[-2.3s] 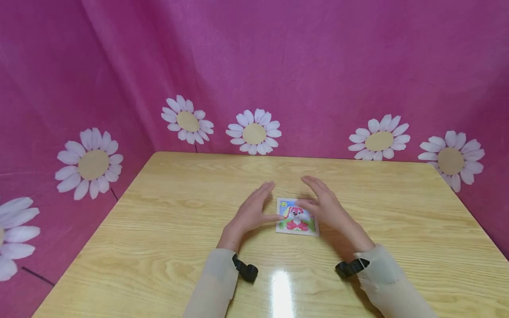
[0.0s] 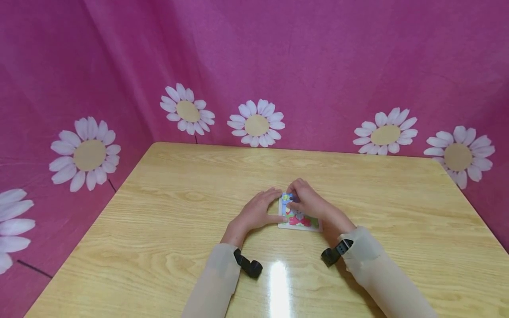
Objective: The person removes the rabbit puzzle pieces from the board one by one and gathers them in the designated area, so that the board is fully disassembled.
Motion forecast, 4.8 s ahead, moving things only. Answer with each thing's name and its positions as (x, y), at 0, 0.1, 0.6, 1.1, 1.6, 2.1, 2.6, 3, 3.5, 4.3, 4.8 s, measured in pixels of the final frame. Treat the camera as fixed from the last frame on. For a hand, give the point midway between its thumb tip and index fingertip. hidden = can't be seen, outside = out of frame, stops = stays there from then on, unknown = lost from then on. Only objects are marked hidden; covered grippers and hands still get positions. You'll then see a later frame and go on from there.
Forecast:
blue puzzle piece with sun: (286, 199) (287, 199) (287, 197) (294, 197) (307, 198) (319, 200) (331, 201) (335, 202) (334, 203) (333, 203) hidden
right hand: (290, 197) (290, 196) (291, 195) (299, 194) (310, 195) (323, 196) (334, 197) (339, 198) (336, 199) (329, 197) (312, 196)

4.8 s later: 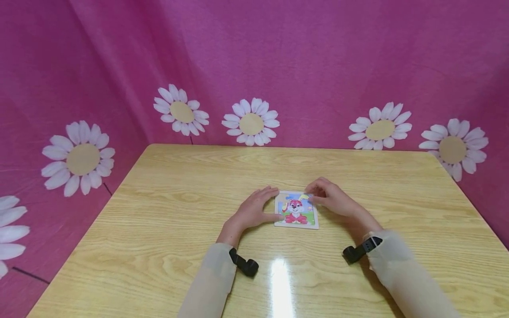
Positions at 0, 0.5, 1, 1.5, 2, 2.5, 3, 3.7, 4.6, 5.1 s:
blue puzzle piece with pink patch: (294, 198) (294, 198) (294, 198) (294, 198) (294, 197) (294, 197) (293, 197) (302, 197) (327, 199) (340, 200)
right hand: (308, 193) (295, 195) (292, 197) (291, 197) (292, 195) (295, 193) (295, 193) (304, 190) (327, 192) (338, 193)

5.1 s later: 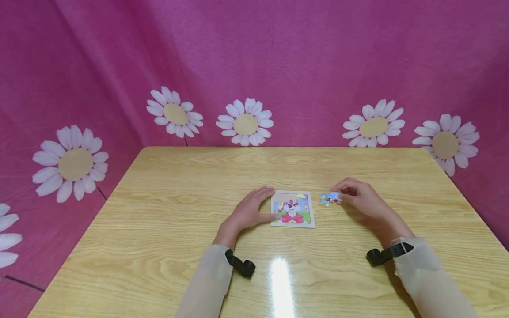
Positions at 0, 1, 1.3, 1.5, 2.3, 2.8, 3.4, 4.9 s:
right hand: (334, 191) (342, 194) (341, 193) (336, 193) (308, 195) (302, 200) (301, 201) (303, 191)

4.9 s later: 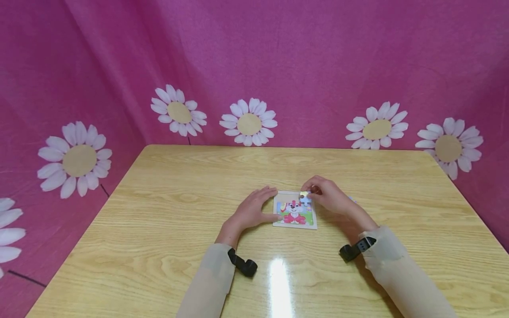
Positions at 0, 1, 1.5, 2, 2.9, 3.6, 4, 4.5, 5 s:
blue puzzle piece with yellow cloud: (305, 198) (332, 199) (348, 200) (363, 201) (365, 202) hidden hidden (365, 202) (365, 202)
right hand: (306, 192) (333, 192) (348, 194) (361, 194) (362, 196) (349, 195) (324, 195) (298, 198) (285, 202)

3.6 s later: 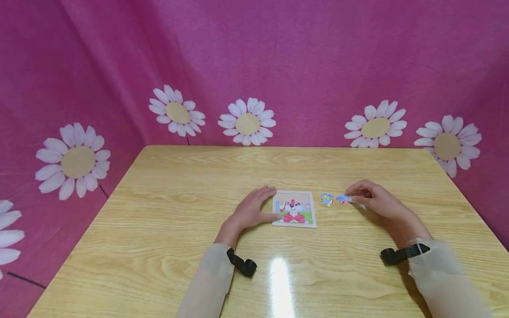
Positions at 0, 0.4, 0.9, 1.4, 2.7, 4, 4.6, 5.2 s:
puzzle piece with carrot: (281, 206) (281, 206) (281, 206) (281, 206) (281, 205) (303, 206) (319, 207) (329, 210)
right hand: (348, 193) (322, 194) (297, 198) (284, 201) (283, 200) (304, 199) (320, 201) (330, 204)

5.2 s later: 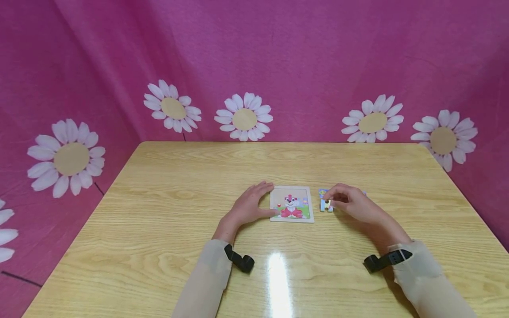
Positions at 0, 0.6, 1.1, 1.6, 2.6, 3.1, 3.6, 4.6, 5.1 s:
puzzle piece with rabbit face: (291, 202) (291, 202) (291, 202) (291, 202) (291, 201) (290, 201) (293, 200) (322, 205) (338, 208)
right hand: (327, 199) (327, 202) (315, 198) (295, 198) (293, 198) (292, 197) (296, 194) (325, 199) (340, 201)

